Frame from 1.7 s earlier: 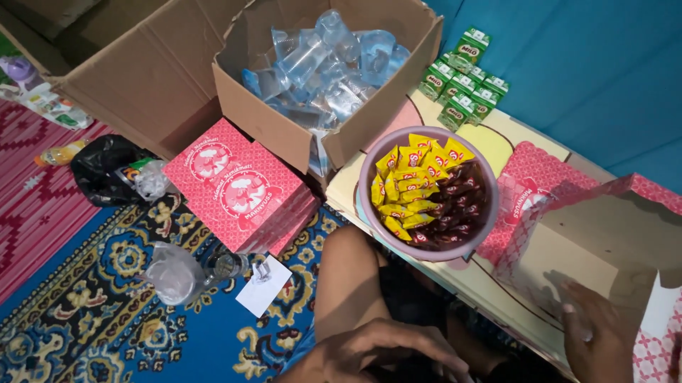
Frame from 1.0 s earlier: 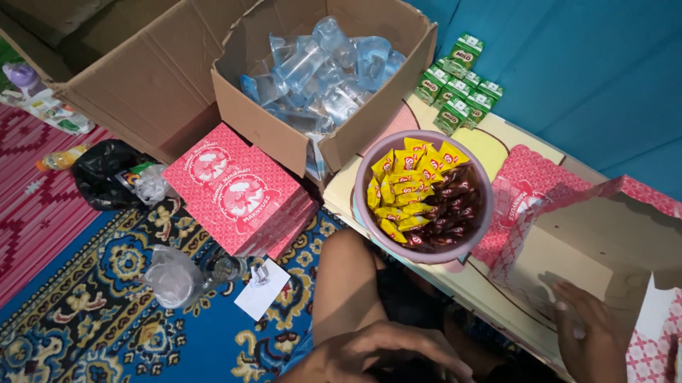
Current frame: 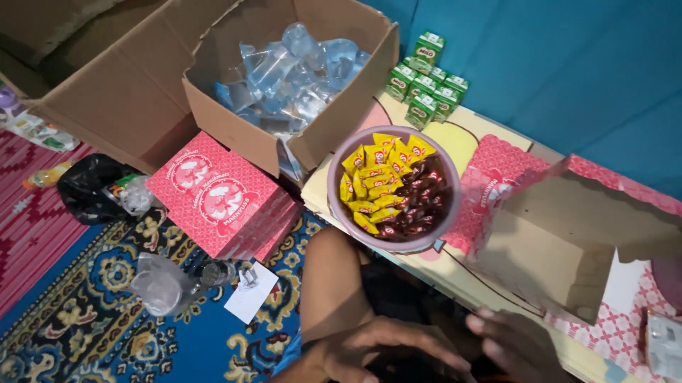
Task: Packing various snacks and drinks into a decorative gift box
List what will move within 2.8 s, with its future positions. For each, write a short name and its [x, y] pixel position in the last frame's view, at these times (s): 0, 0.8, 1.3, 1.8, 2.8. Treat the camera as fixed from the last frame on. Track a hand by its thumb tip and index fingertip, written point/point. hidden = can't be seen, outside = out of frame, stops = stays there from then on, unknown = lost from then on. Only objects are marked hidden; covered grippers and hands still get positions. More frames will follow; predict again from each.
left hand: [375, 380]/[456, 362] outside/[464, 367] outside/[481, 375] outside/[478, 375] outside
right hand: [489, 370]/[483, 346] outside/[468, 369] outside/[481, 376] outside/[477, 379] [549, 378]/[538, 340]

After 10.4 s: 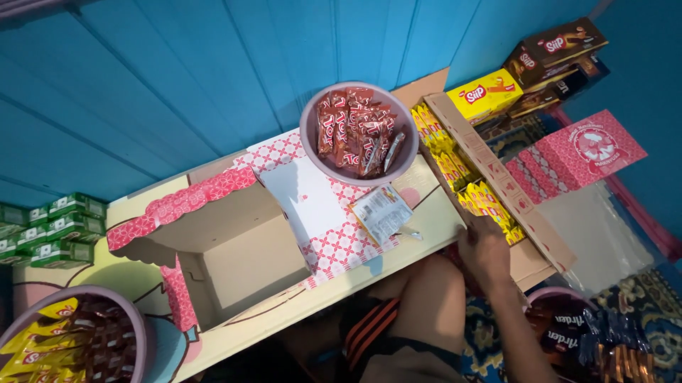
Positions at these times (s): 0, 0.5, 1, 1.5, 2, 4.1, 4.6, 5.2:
cardboard carton of yellow wafer packets: [476, 181] [475, 181] [475, 181] [473, 182] [474, 183] [452, 180] hidden hidden

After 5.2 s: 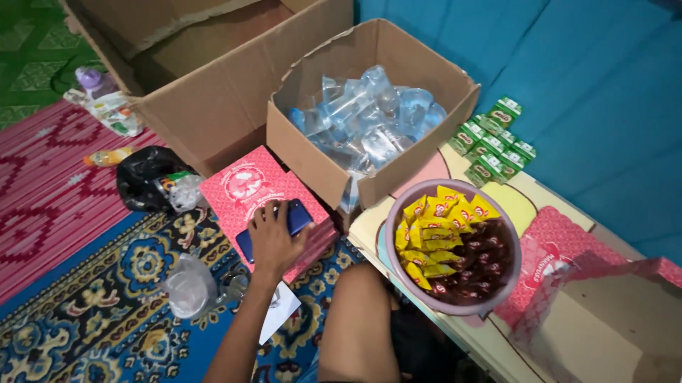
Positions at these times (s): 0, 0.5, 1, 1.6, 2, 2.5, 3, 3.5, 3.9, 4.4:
dark blue smartphone: [274, 231] [278, 228] hidden hidden hidden hidden hidden hidden [324, 251] [324, 251]
left hand: [314, 225]/[288, 204] [303, 224]/[278, 202] outside outside outside outside outside outside outside outside
right hand: [486, 339]/[497, 315] [332, 210]/[345, 192] outside outside outside outside outside outside outside outside

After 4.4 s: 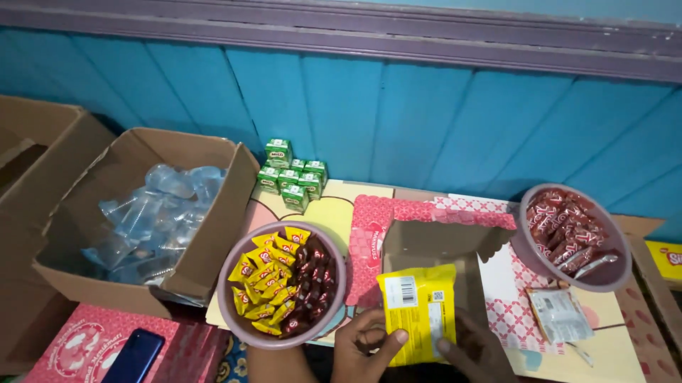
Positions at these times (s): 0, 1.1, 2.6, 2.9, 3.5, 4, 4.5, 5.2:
yellow Nabati wafer packet: [419, 315] [459, 327] [478, 343] [470, 341] [470, 340] [465, 340] [474, 331] [469, 325]
left hand: [400, 341]/[398, 322] [430, 356]/[428, 332] [426, 329]/[414, 348] [427, 330]/[433, 347] [426, 345]/[428, 348] [426, 345]/[430, 354] [431, 354]/[427, 364] [429, 364]/[423, 371]
right hand: [443, 349]/[438, 314] [514, 342]/[490, 302] [479, 358]/[485, 328] [480, 353]/[476, 326] [475, 354]/[479, 326] [475, 350]/[467, 324] [480, 343]/[478, 316] [476, 338]/[475, 310]

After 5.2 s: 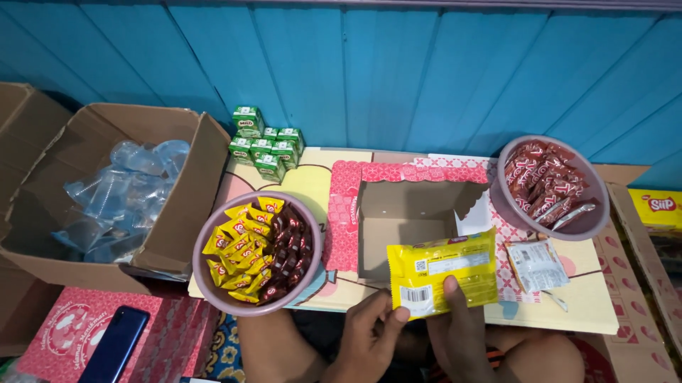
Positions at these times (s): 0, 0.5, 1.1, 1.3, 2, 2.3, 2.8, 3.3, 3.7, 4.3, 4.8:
yellow Nabati wafer packet: [443, 274] [440, 314] [416, 286] [424, 291] [430, 278] [434, 278] [430, 284] [429, 286] [445, 295] [423, 280] [422, 289]
left hand: [404, 314]/[399, 320] [345, 286]/[412, 308] [393, 323]/[382, 264] [398, 323]/[388, 264] [374, 288]/[385, 301] [378, 277]/[379, 297] [378, 265]/[379, 288] [361, 254]/[362, 258] [416, 300]/[410, 275] [406, 300]/[398, 275] [381, 254]/[385, 274]
right hand: [450, 286]/[450, 260] [436, 329]/[434, 270] [485, 299]/[463, 267] [476, 311]/[474, 278] [459, 295]/[451, 275] [462, 296]/[455, 280] [462, 298]/[455, 278] [460, 295]/[455, 275] [451, 285]/[444, 277] [419, 317]/[420, 243] [425, 324]/[424, 252]

